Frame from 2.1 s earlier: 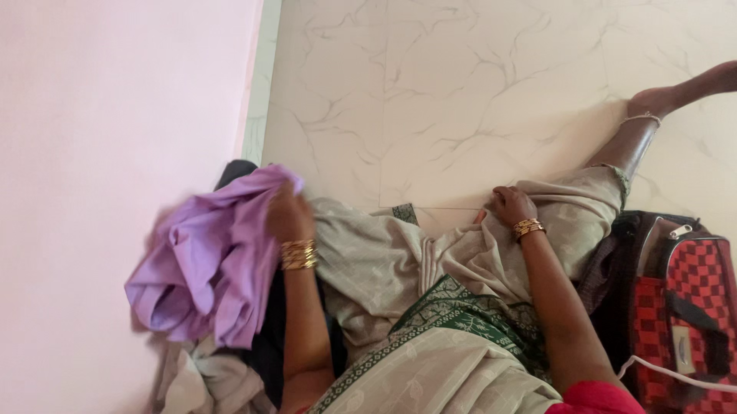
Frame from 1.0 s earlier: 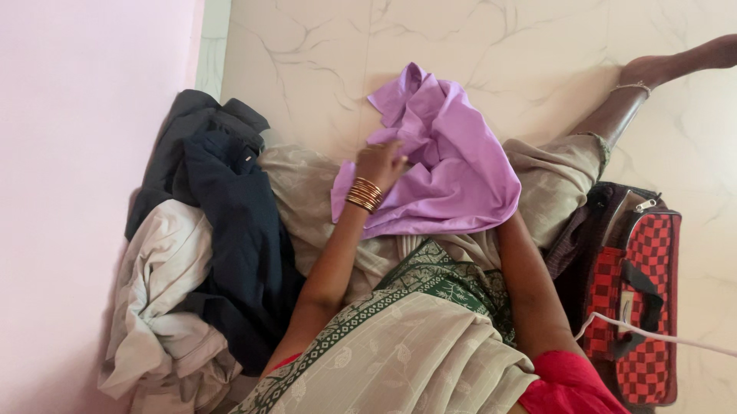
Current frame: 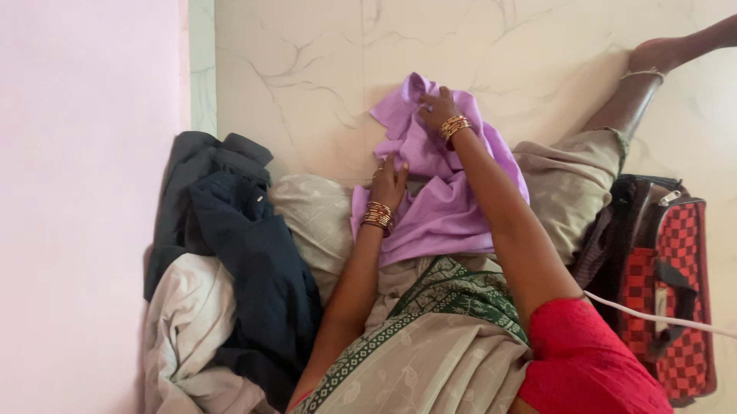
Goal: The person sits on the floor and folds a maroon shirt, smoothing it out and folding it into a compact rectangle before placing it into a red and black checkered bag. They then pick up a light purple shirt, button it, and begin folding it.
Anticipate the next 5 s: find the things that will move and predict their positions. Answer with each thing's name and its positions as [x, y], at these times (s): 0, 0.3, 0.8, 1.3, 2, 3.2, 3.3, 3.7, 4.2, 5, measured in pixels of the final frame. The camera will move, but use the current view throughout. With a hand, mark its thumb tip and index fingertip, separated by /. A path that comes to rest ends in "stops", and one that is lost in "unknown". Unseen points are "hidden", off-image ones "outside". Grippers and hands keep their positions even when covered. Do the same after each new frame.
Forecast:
light purple shirt: [438, 173] [449, 147] [472, 133] [469, 133] [482, 135] [483, 139] [469, 134] [457, 147] [454, 162] [457, 141]
left hand: [406, 166]/[393, 152] [399, 160]/[373, 143] [416, 183]/[406, 171] [441, 227]/[426, 201] [448, 229]/[437, 194] [434, 203]/[430, 187] [412, 175]/[405, 158] [419, 229]/[426, 211] [449, 251]/[450, 231] [438, 135]/[422, 133]
right hand: [422, 111]/[420, 96] [469, 40]/[464, 35] [418, 140]/[418, 123] [410, 128]/[419, 118] [570, 127]/[589, 116] [578, 123]/[589, 114] [559, 127]/[573, 112] [544, 137]/[552, 121] [502, 134]/[513, 118] [466, 148]/[478, 129]

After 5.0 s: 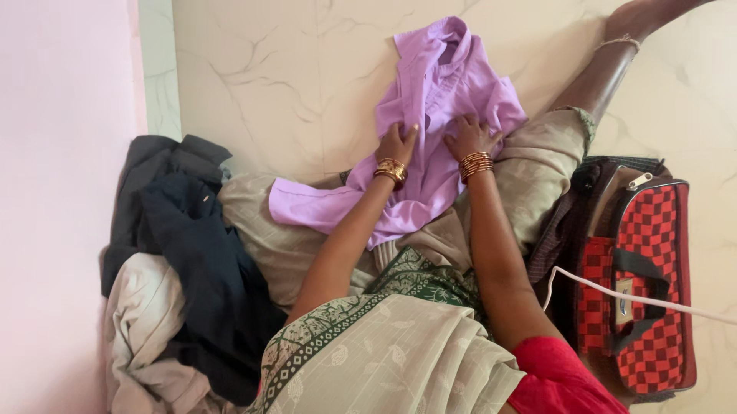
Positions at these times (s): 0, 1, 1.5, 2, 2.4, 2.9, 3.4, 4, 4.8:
light purple shirt: [435, 132] [409, 136] [409, 134] [411, 132] [419, 131] [425, 135] [437, 134] [439, 134] [422, 123]
left hand: [416, 127]/[401, 125] [360, 126]/[358, 116] [359, 140]/[361, 133] [362, 126]/[363, 130] [371, 54]/[369, 55] [413, 138]/[408, 114] [411, 141]/[404, 135] [421, 134]/[417, 137] [431, 137]/[429, 137]
right hand: [444, 139]/[457, 120] [440, 105]/[441, 93] [454, 100]/[446, 91] [448, 93]/[453, 85] [463, 97]/[465, 97] [443, 103]/[448, 88] [472, 99]/[476, 98] [463, 140]/[461, 149] [442, 127]/[442, 127]

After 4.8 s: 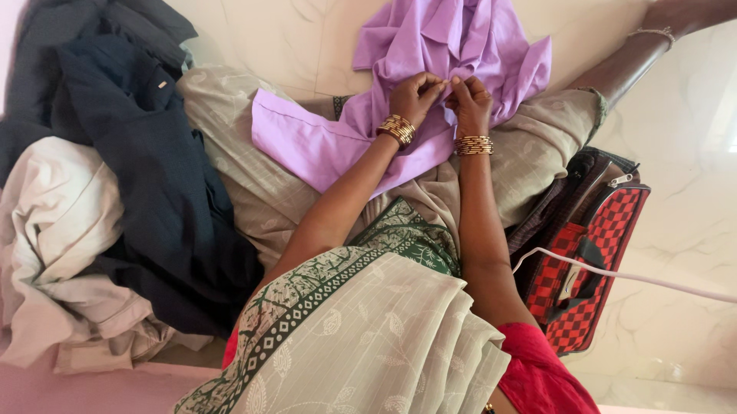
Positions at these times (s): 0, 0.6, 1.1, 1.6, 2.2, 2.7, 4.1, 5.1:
light purple shirt: [438, 67] [439, 66] [439, 63] [441, 63] [435, 64] [494, 45] [470, 62] [441, 62]
left hand: [443, 86]/[439, 86] [444, 86]/[441, 84] [438, 85]/[435, 84] [433, 80]/[437, 83] [424, 85]/[436, 80] [380, 83]/[366, 54] [384, 110]/[389, 80] [331, 59]/[339, 24]
right hand: [456, 79]/[455, 79] [454, 84]/[454, 80] [446, 87]/[447, 80] [441, 84]/[444, 76] [433, 86]/[437, 77] [526, 40]/[546, 51] [460, 124]/[477, 105] [447, 120]/[464, 106]

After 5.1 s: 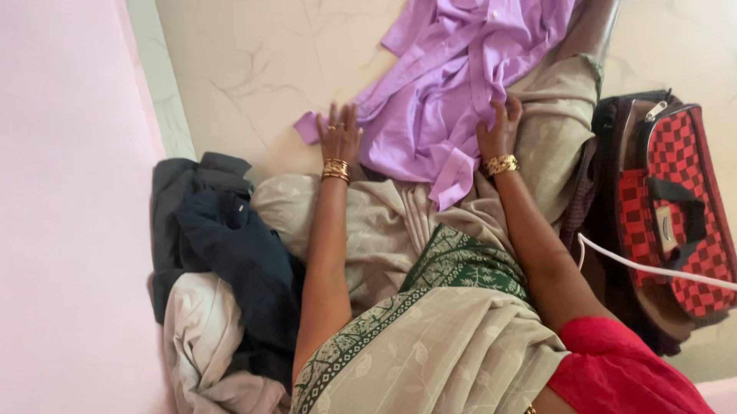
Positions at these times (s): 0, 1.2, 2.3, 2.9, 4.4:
light purple shirt: [449, 80] [445, 77] [439, 87] [431, 89] [438, 91]
left hand: [359, 128]/[352, 102] [422, 174]/[416, 146] [388, 160]/[385, 158] [382, 154]/[387, 151] [341, 146]/[338, 146]
right hand: [482, 122]/[491, 103] [471, 130]/[478, 118] [427, 156]/[429, 129] [412, 153]/[406, 147] [414, 154]/[414, 153]

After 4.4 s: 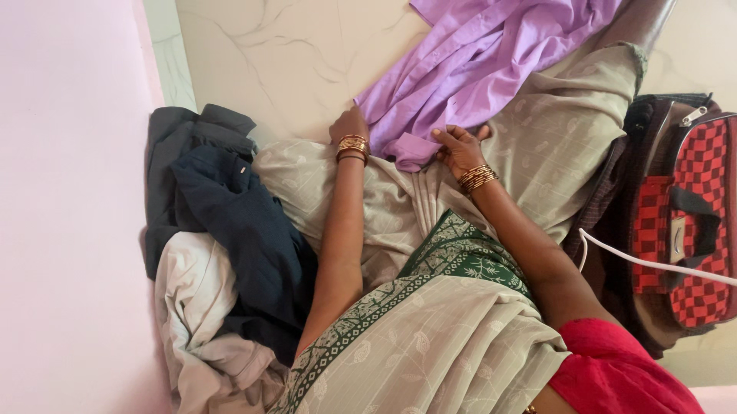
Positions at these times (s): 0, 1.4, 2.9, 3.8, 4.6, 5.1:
light purple shirt: [472, 63] [479, 56] [489, 50] [468, 59] [466, 65] [468, 70]
left hand: [358, 114]/[354, 113] [426, 122]/[425, 121] [426, 127]/[423, 126] [425, 122]/[427, 125] [424, 124]/[425, 125] [420, 129]/[424, 129]

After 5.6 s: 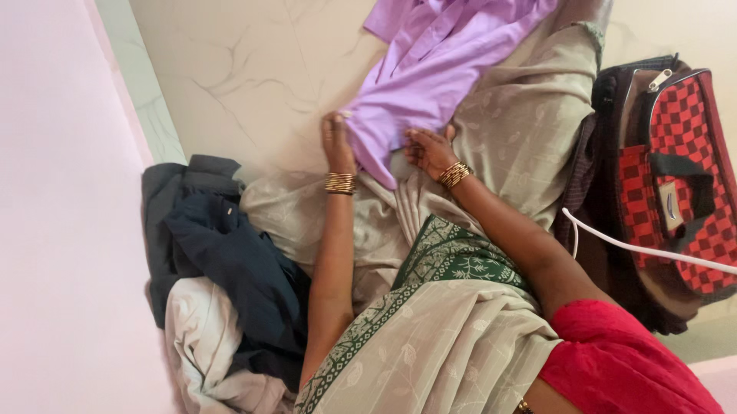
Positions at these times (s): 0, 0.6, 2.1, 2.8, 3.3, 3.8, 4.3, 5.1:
light purple shirt: [432, 60] [399, 60] [415, 37] [449, 29] [446, 9] [429, 30] [423, 44] [377, 51]
left hand: [338, 118]/[343, 115] [340, 146]/[331, 145] [325, 111]/[300, 86] [414, 66]/[407, 55] [468, 32]/[464, 23] [477, 44]/[466, 44] [429, 55]/[423, 44] [213, 86]/[209, 81]
right hand: [415, 131]/[408, 135] [448, 84]/[441, 84] outside outside outside outside [488, 9]/outside outside

